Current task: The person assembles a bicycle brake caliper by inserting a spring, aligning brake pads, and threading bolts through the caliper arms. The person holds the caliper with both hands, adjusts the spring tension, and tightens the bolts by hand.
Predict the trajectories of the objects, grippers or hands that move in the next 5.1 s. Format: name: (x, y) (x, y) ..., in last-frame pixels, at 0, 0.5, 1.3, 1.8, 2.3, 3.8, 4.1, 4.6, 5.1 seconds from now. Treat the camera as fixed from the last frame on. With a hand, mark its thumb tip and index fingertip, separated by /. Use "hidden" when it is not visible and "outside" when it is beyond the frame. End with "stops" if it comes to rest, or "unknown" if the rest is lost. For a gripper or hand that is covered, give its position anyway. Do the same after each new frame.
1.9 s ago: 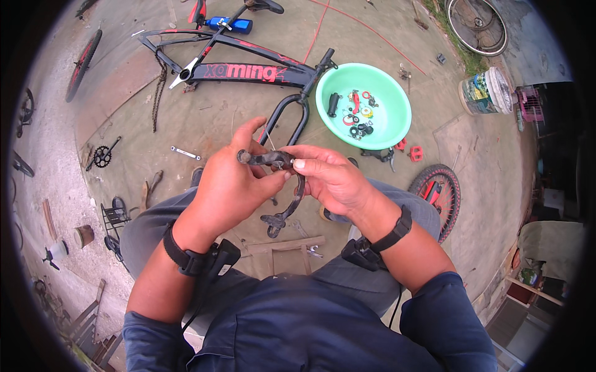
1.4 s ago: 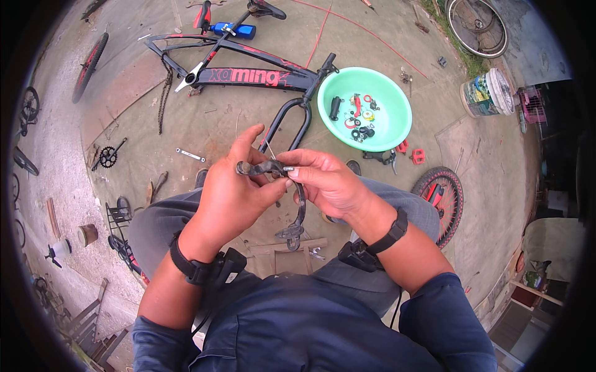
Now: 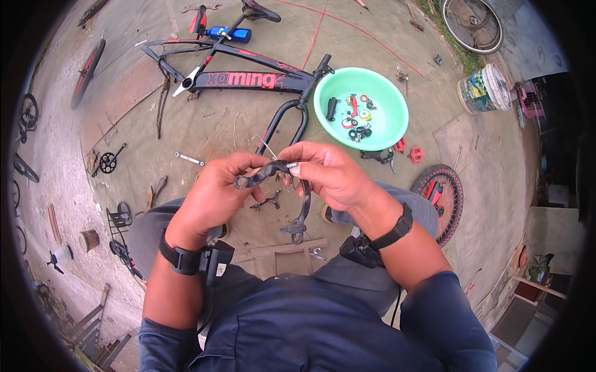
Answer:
curved brake caliper arm with spring and bolt: (278, 167) (281, 160) (283, 155) (288, 163) (293, 170) (297, 165) (296, 165) (294, 163) (292, 161)
left hand: (265, 179)/(268, 165) (267, 170)/(267, 169) (277, 169)/(276, 168) (280, 174)/(278, 169) (281, 182)/(280, 168) (279, 189)/(279, 167) (274, 187)/(277, 167) (267, 180)/(271, 161) (269, 177)/(269, 157)
right hand: (294, 169)/(277, 160) (293, 159)/(279, 148) (294, 153)/(282, 145) (299, 158)/(287, 150) (305, 164)/(289, 160) (310, 160)/(295, 156) (309, 161)/(295, 156) (306, 158)/(293, 155) (304, 157)/(292, 154)

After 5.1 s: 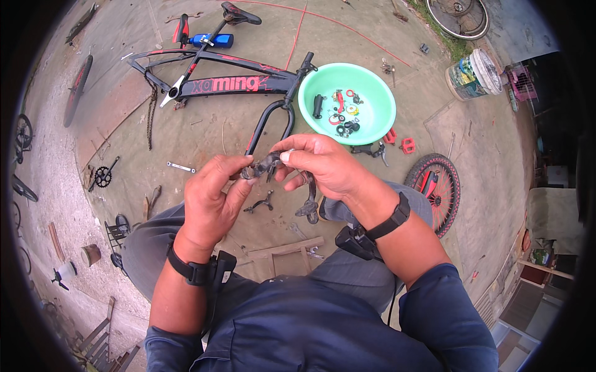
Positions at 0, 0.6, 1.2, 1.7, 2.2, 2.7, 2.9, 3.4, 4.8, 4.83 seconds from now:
curved brake caliper arm with spring and bolt: (272, 161) (277, 146) (271, 152) (269, 155) (267, 158) (268, 161) (270, 158) (276, 150) (286, 159) (286, 159)
left hand: (249, 178)/(247, 159) (293, 186)/(304, 184) (300, 191)/(306, 176) (299, 195)/(302, 180) (291, 182)/(300, 182) (290, 178)/(299, 181) (291, 181)/(297, 184) (281, 180)/(288, 182) (255, 175)/(263, 172) (256, 174)/(263, 172)
right hand: (283, 156)/(272, 154) (287, 144)/(275, 141) (281, 149)/(271, 143) (279, 153)/(268, 147) (280, 154)/(267, 147) (280, 158)/(266, 150) (283, 154)/(270, 145) (289, 145)/(277, 136) (301, 163)/(289, 147) (301, 164)/(289, 147)

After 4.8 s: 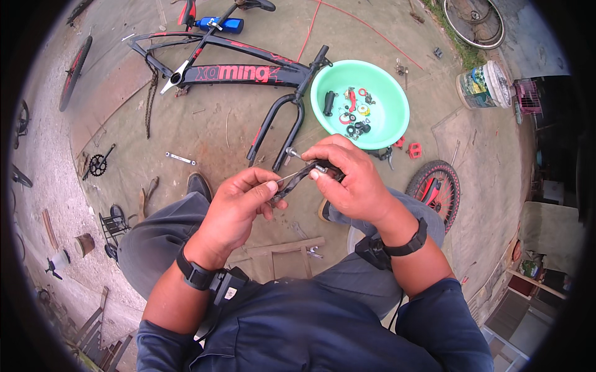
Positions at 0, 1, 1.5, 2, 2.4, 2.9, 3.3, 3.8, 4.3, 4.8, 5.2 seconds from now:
curved brake caliper arm with spring and bolt: (305, 170) (308, 174) (308, 168) (296, 161) (292, 160) (292, 155) stops
left hand: (271, 185)/(278, 182) (277, 189)/(283, 189) (270, 183)/(281, 176) (287, 186)/(282, 152) (283, 176)/(278, 157) (282, 170)/(279, 157) (279, 168)/(277, 155) (280, 162)/(279, 155) (283, 160)/(282, 155) (287, 166)/(285, 156) (286, 164)/(279, 147)
right hand: (322, 177)/(311, 158) (324, 178)/(312, 163) (322, 170)/(312, 156) (311, 159)/(301, 153) (305, 158)/(295, 153) (305, 155)/(293, 149) (303, 157)/(289, 154) (303, 149)/(293, 151) stops

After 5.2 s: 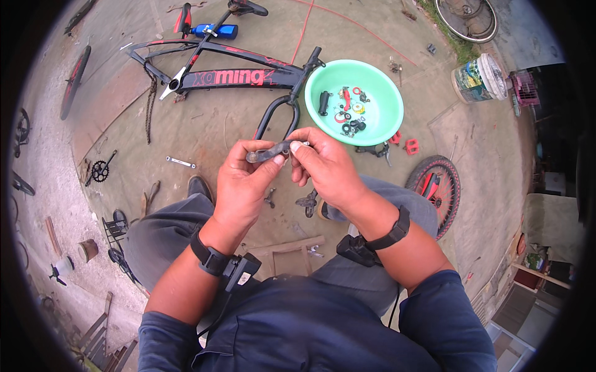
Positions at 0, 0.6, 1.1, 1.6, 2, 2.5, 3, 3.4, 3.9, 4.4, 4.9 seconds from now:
curved brake caliper arm with spring and bolt: (282, 148) (356, 116) (395, 108) (377, 100) (333, 115) (300, 121) (301, 115) (296, 117) (293, 115) (309, 103) (311, 102)
Y-shaped brake caliper arm: (269, 199) (269, 199) (267, 200) (275, 191) (291, 89) (290, 80) (298, 89) (296, 91) (275, 93) (271, 101) (263, 94)
left hand: (278, 159)/(272, 144) (251, 181)/(253, 177) (253, 222)/(258, 218) (259, 204)/(264, 202) (256, 140)/(264, 130) (274, 137)/(280, 114) (285, 138)/(283, 122) (282, 137)/(281, 118) (267, 134)/(266, 112) (264, 137)/(261, 120) (250, 131)/(241, 109)
right hand: (294, 143)/(286, 143) (371, 114)/(361, 108) (400, 92)/(394, 98) (389, 98)/(378, 98) (350, 113)/(336, 113) (317, 119)/(303, 119) (316, 112)/(304, 114) (309, 115)/(299, 115) (309, 114)/(298, 113) (323, 106)/(311, 102) (322, 108)/(312, 100)

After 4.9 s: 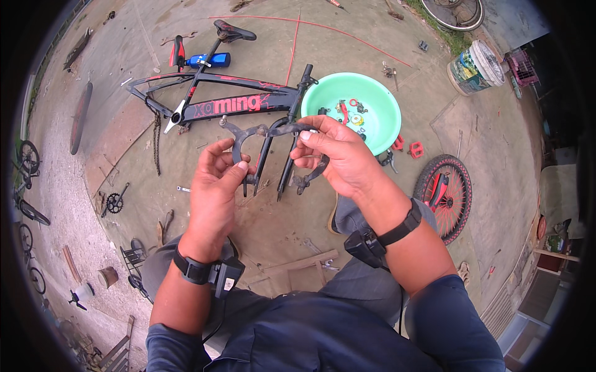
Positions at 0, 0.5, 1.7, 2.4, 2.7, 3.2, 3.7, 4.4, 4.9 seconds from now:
curved brake caliper arm with spring and bolt: (297, 128) (296, 131) (305, 160) (308, 163) (310, 177) (312, 169) (312, 164) (289, 156) (295, 155)
Y-shaped brake caliper arm: (240, 136) (228, 128) (267, 144) (267, 145) (265, 145) (267, 145) (269, 147) (276, 153) (283, 153)
left hand: (243, 163)/(234, 142) (219, 153)/(218, 134) (248, 156)/(251, 140) (251, 160)/(250, 143) (253, 159)/(249, 142) (254, 159)/(247, 143) (256, 161)/(253, 152) (260, 172)/(253, 156) (253, 177)/(248, 149)
right hand: (307, 133)/(298, 125) (315, 136)/(297, 125) (302, 148)/(282, 139) (302, 147)/(283, 141) (291, 144)/(279, 141) (296, 139)/(283, 139) (300, 141)/(284, 141) (297, 148)/(285, 148) (305, 151)/(293, 146)

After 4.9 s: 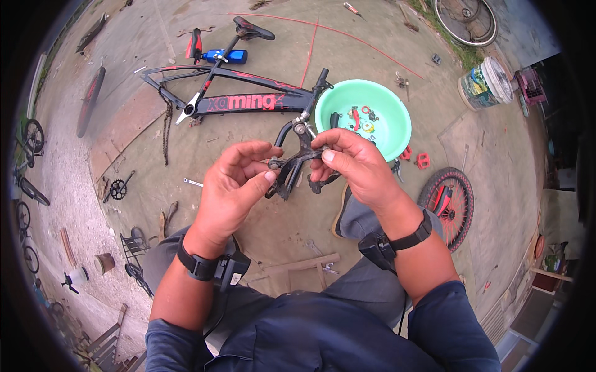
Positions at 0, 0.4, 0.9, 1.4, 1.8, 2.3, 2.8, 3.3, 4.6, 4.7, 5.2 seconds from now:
curved brake caliper arm with spring and bolt: (315, 154) (331, 167) (327, 161) (321, 164) (317, 164) (315, 166) (300, 190) (298, 192) (304, 165) stops
Y-shaped brake caliper arm: (304, 152) (305, 148) (299, 128) (294, 130) (290, 129) (289, 129) (283, 128) stops
left hand: (272, 173)/(268, 145) (261, 158)/(267, 146) (297, 154)/(302, 142) (292, 143)/(289, 138) (291, 142)/(289, 135) (291, 141)/(286, 139) (283, 139)/(281, 137) stops
right hand: (325, 152)/(313, 146) (331, 145)/(315, 142) (324, 133)/(317, 141) (317, 134)/(311, 143) (314, 136)/(306, 142) (312, 136)/(305, 142) (300, 131)/(295, 144) (297, 129)/(289, 139) (301, 134)/(294, 137) stops

